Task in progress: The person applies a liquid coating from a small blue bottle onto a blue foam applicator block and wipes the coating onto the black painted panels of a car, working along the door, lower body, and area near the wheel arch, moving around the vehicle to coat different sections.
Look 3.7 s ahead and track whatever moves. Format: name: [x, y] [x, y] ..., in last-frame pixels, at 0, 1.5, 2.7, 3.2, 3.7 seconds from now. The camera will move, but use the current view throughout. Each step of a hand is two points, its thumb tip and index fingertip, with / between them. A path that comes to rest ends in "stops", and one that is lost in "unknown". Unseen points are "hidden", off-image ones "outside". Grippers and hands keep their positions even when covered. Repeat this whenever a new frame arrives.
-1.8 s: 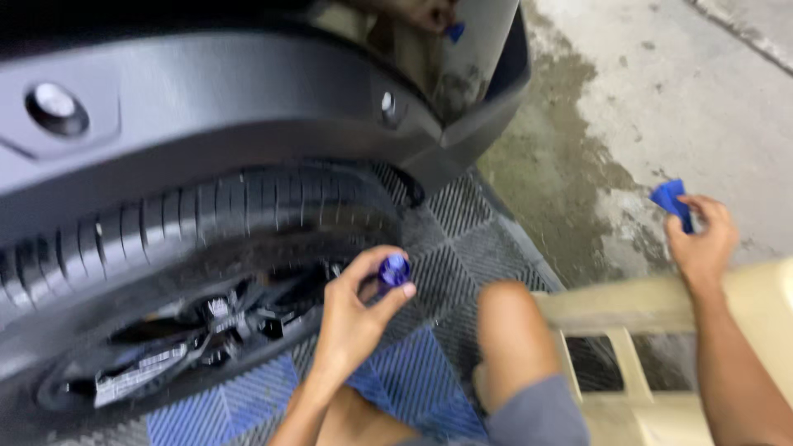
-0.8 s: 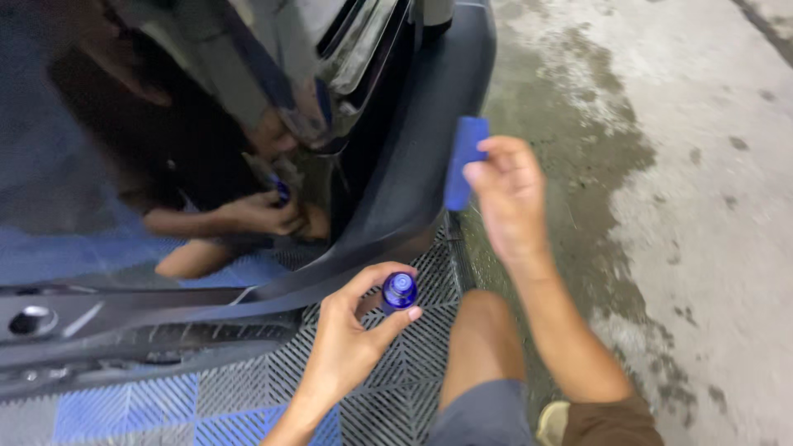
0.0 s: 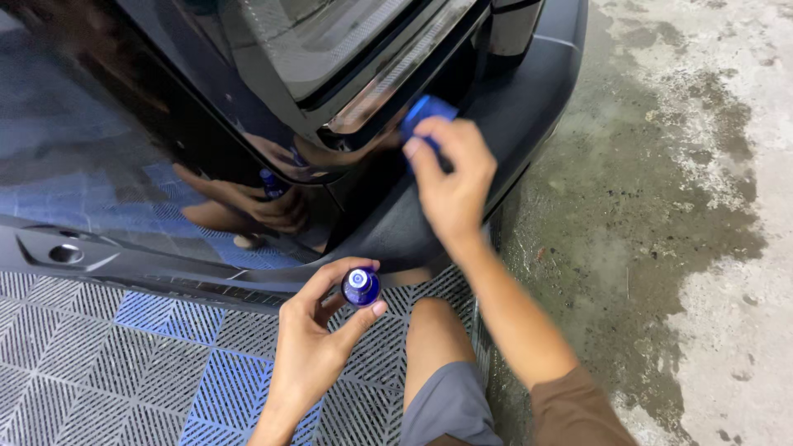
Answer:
small blue glass bottle: [361, 286] [392, 291] [344, 304] [296, 326] [275, 329]
blue foam applicator block: [429, 121] [382, 176] [434, 132] [313, 196] [288, 217]
left hand: [384, 304]/[373, 264] [417, 314]/[404, 269] [371, 326]/[356, 280] [324, 346]/[307, 301] [304, 348]/[286, 303]
right hand: [415, 145]/[425, 133] [367, 196]/[377, 176] [418, 154]/[430, 141] [338, 216]/[332, 210] [304, 216]/[292, 214]

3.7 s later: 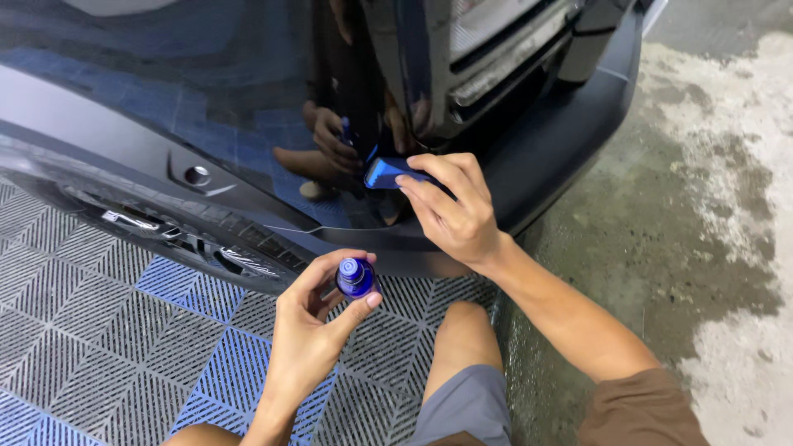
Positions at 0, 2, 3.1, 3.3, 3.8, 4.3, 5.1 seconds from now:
small blue glass bottle: [354, 278] [273, 298] [320, 275] [348, 273] outside hidden hidden
blue foam applicator block: [392, 175] hidden [420, 253] [480, 322] outside hidden hidden
left hand: [378, 298]/[366, 256] [296, 313]/[283, 278] [325, 300]/[338, 262] [349, 293]/[376, 257] outside unknown

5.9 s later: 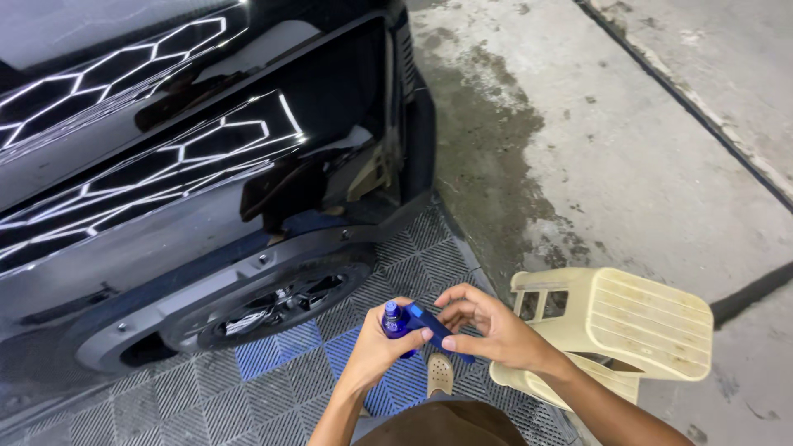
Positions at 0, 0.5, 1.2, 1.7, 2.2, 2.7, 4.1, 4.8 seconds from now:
small blue glass bottle: [396, 325] [281, 358] [168, 397] [216, 335] [228, 282] [140, 312] [152, 282] [112, 301]
blue foam applicator block: [435, 330] [312, 356] [189, 377] [259, 333] [339, 169] [192, 208] [305, 128] [272, 122]
left hand: [430, 332]/[423, 317] [312, 353]/[309, 351] [200, 384]/[200, 377] [246, 333]/[242, 327] [258, 279]/[264, 262] [182, 309]/[187, 291] [189, 285]/[195, 267] [150, 298]/[154, 280]
right hand: [446, 345]/[436, 306] [327, 375]/[322, 328] [191, 398]/[191, 358] [273, 324]/[260, 312] [339, 179]/[345, 168] [200, 224]/[196, 214] [306, 141]/[304, 129] [272, 136]/[272, 122]

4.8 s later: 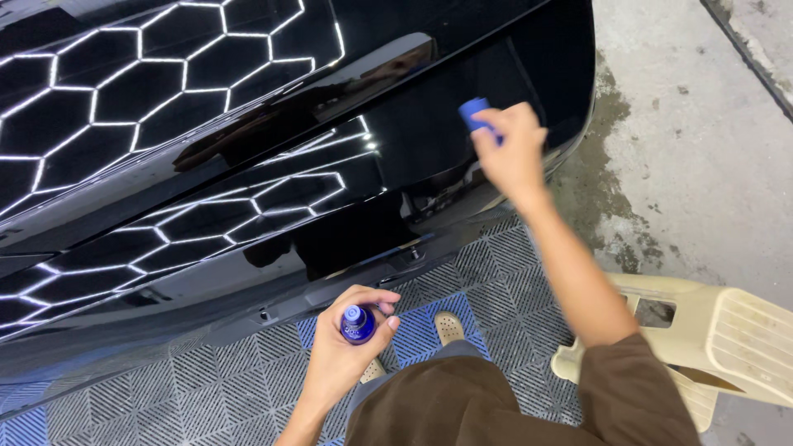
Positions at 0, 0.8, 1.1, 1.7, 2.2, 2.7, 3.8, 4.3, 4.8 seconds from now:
small blue glass bottle: [357, 323] [248, 392] [251, 385] [278, 361] [177, 438] outside outside [209, 409] outside
blue foam applicator block: [480, 119] [168, 222] [162, 249] [415, 144] [79, 267] outside [191, 249] [409, 148] [19, 318]
left hand: [396, 323]/[396, 303] [292, 377]/[287, 356] [292, 371]/[289, 350] [312, 356]/[311, 335] [207, 417]/[203, 402] outside [190, 443]/[187, 427] [240, 403]/[241, 385] outside/[91, 445]
right hand: [475, 135]/[479, 118] [178, 247]/[167, 231] [191, 268]/[174, 256] [416, 158]/[416, 143] [103, 274]/[83, 274] outside [199, 261]/[187, 247] [403, 161]/[405, 143] [47, 330]/[19, 326]

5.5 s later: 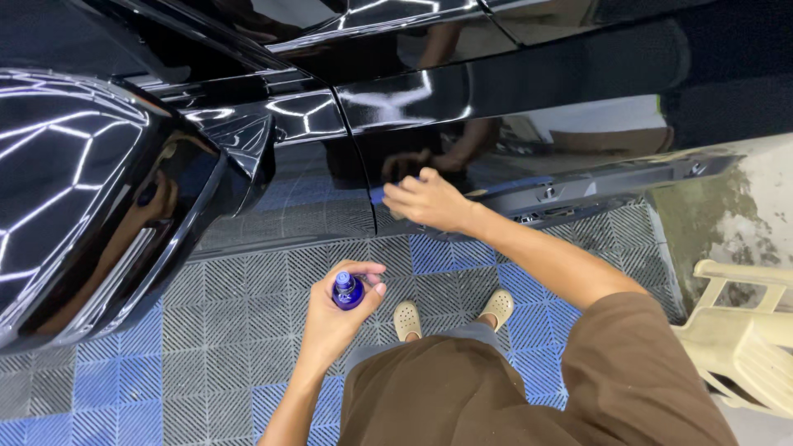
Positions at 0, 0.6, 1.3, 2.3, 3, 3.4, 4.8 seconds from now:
small blue glass bottle: [347, 291] [364, 282] [407, 271] [351, 300] [345, 303] [355, 290] [380, 267]
blue foam applicator block: [402, 135] [380, 160] [559, 145] [399, 208] [400, 213] [379, 146] [342, 105]
left hand: [384, 288]/[384, 271] [402, 283]/[404, 266] [445, 278]/[446, 262] [385, 298]/[384, 282] [376, 300]/[376, 286] [390, 290]/[391, 275] [421, 265]/[420, 248]
right hand: [404, 208]/[387, 195] [399, 180]/[388, 168] [548, 166]/[559, 155] [415, 223]/[406, 215] [411, 226]/[399, 217] [395, 167]/[382, 155] [344, 131]/[340, 107]

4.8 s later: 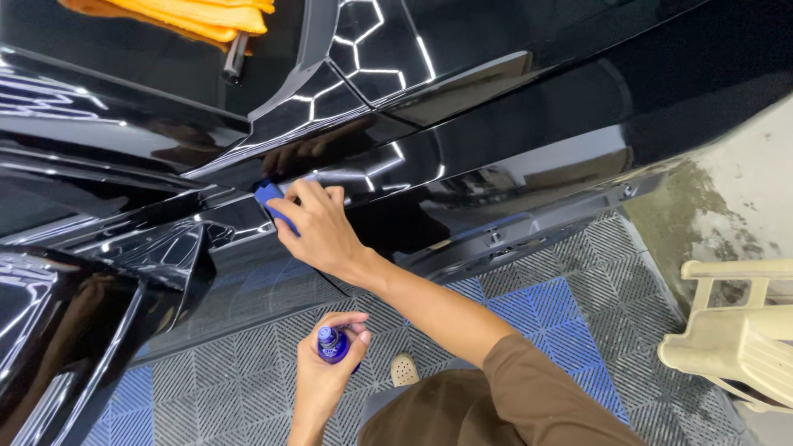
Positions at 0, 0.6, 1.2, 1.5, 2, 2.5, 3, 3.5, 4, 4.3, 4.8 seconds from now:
small blue glass bottle: [331, 344] [473, 250] [529, 217] [536, 241] [534, 229] [502, 238] [492, 229] [455, 250] [567, 199] [657, 170] [700, 153]
blue foam applicator block: [275, 204] [584, 94] [654, 87] [486, 173] [736, 110] [478, 214] [672, 153] [449, 221] [695, 142] outside [679, 107]
left hand: [370, 335]/[368, 319] [507, 253]/[507, 241] [566, 224]/[564, 209] [572, 248]/[571, 230] [568, 237]/[568, 221] [536, 246]/[536, 229] [526, 236]/[528, 221] [491, 256]/[493, 242] [597, 208]/[596, 196] [687, 179]/[685, 168] [730, 162]/[726, 150]
right hand: [281, 225]/[273, 206] [577, 108]/[581, 91] [648, 106]/[657, 88] [494, 188]/[492, 169] [720, 118]/[737, 102] [495, 230]/[493, 215] [658, 163]/[671, 153] [463, 235]/[459, 221] [683, 151]/[698, 141] [781, 98]/outside [686, 129]/[688, 119]

